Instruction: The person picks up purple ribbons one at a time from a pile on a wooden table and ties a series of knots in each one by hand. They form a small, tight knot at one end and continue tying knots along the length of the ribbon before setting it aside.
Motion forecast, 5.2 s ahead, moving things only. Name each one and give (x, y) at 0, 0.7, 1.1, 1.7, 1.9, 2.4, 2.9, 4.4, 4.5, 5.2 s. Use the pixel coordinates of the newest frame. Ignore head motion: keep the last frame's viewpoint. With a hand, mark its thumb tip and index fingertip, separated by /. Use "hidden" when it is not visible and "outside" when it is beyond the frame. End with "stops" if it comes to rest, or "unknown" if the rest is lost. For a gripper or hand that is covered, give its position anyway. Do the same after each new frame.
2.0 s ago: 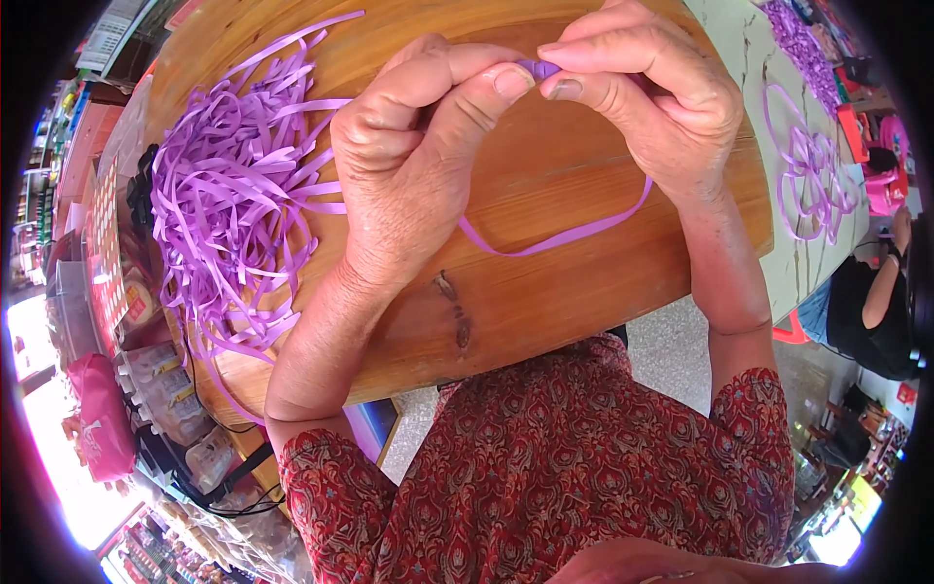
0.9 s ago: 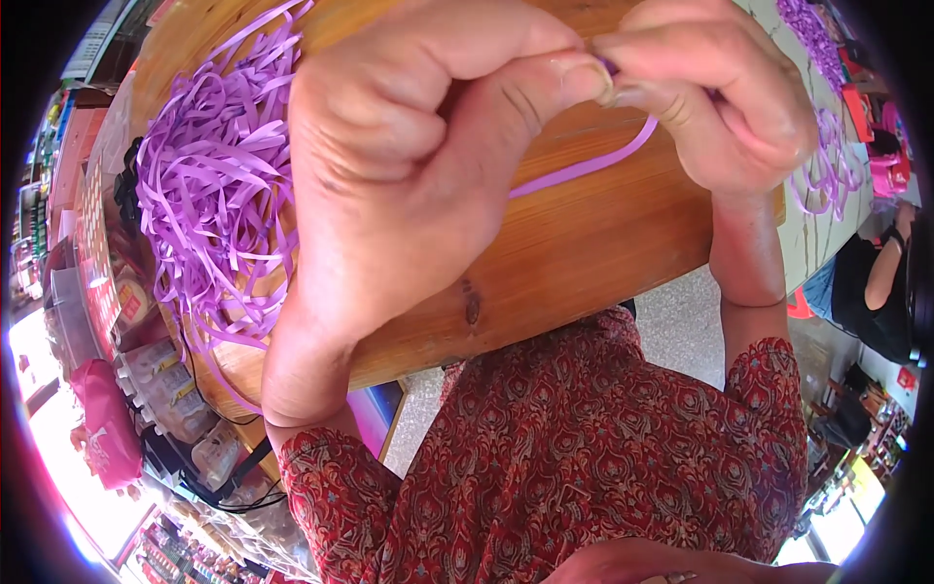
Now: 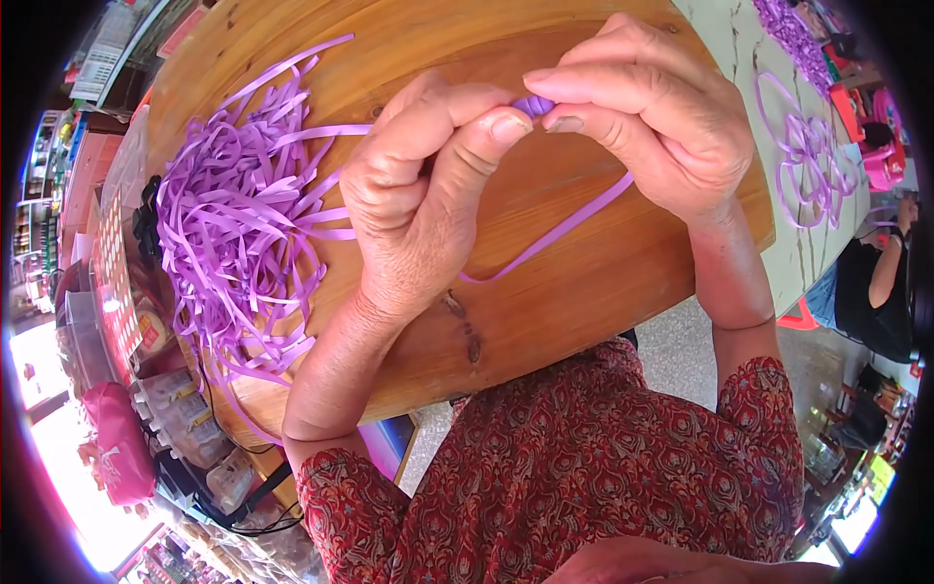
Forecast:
purple ribbon: (534, 107) (547, 149) (521, 99) (531, 89) (515, 95) (530, 104) (525, 99) (558, 162) (560, 153) (542, 143)
left hand: (519, 123)/(517, 105) (531, 168)/(523, 143) (518, 122)/(501, 103) (504, 103)/(519, 97) (497, 110)/(511, 88) (507, 129)/(510, 95) (503, 134)/(506, 103) (552, 206)/(551, 162) (552, 202)/(549, 154) (538, 176)/(535, 139)
right hand: (555, 108)/(561, 104) (556, 157)/(556, 137) (538, 104)/(523, 91) (573, 110)/(587, 122) (561, 98)/(563, 92) (566, 101)/(547, 62) (553, 115)/(538, 80) (587, 173)/(583, 137) (589, 165)/(578, 127) (576, 163)/(563, 121)

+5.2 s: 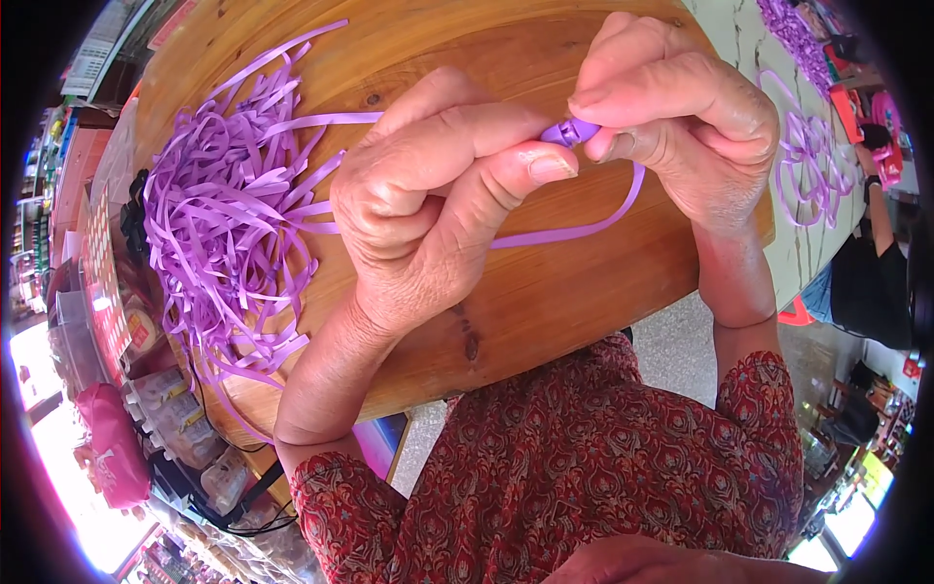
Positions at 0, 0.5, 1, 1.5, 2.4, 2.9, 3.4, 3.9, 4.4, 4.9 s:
purple ribbon: (568, 133) (590, 161) (589, 168) (577, 128) (566, 120) (563, 117) (574, 133) (568, 139) (526, 92) (529, 103)
left hand: (560, 168)/(558, 128) (582, 186)/(571, 155) (565, 184)/(563, 172) (558, 154)/(552, 115) (529, 135)/(545, 103) (534, 122)/(558, 124) (554, 139)/(565, 140) (565, 147)/(563, 146) (489, 90)/(547, 129) (492, 109)/(514, 110)
right hand: (605, 157)/(597, 110) (622, 159)/(623, 135) (610, 162)/(607, 139) (613, 146)/(591, 93) (603, 131)/(588, 99) (612, 131)/(596, 86) (618, 139)/(617, 101) (580, 147)/(571, 110) (648, 89)/(653, 80) (551, 116)/(527, 71)

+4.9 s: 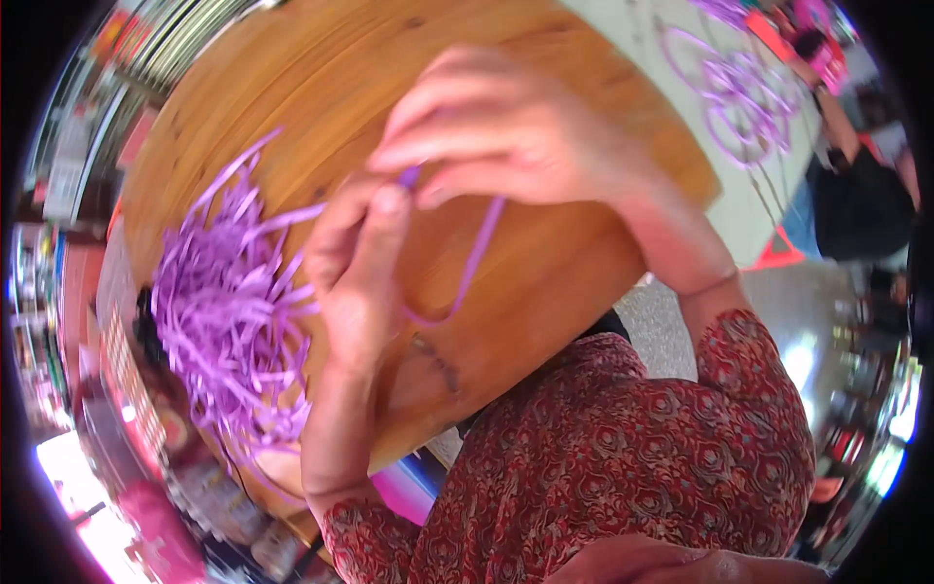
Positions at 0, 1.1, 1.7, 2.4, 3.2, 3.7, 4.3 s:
purple ribbon: hidden hidden hidden (138, 223) (395, 169) (404, 157) (453, 177)
left hand: (386, 193)/(404, 186) (458, 204)/(448, 196) (470, 208)/(468, 163) (462, 200)/(456, 178) (429, 208)/(381, 146) (389, 186)/(384, 170) (415, 207)/(351, 160)
right hand: (432, 181)/(395, 157) (719, 51)/(733, 23) (192, 266)/(181, 258) (106, 159)/(109, 166) outside (513, 18)/outside (446, 69)/(386, 19)

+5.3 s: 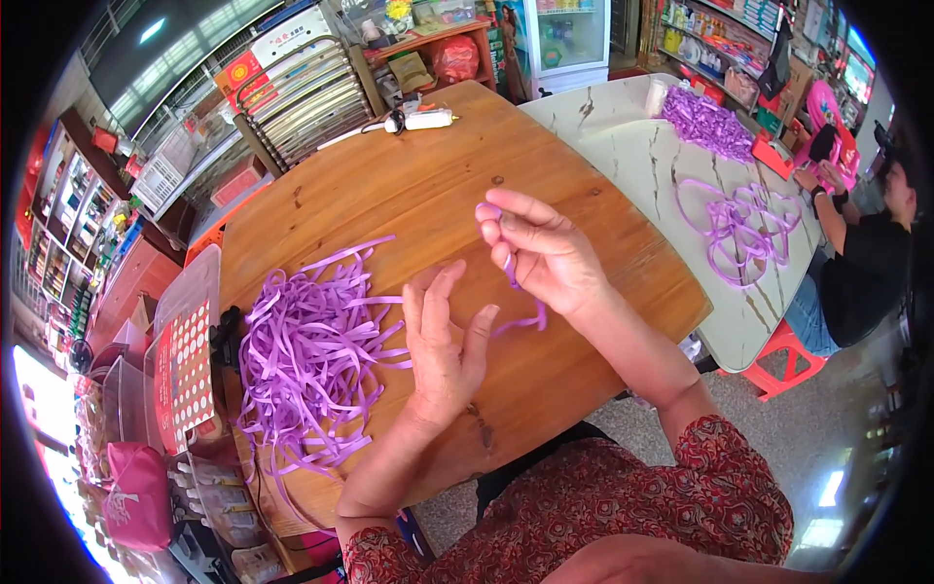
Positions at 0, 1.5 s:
purple ribbon: (512, 274) (559, 239)
left hand: (483, 306)/(460, 267) (528, 236)/(545, 236)
right hand: (515, 227)/(495, 192) (547, 244)/(532, 185)

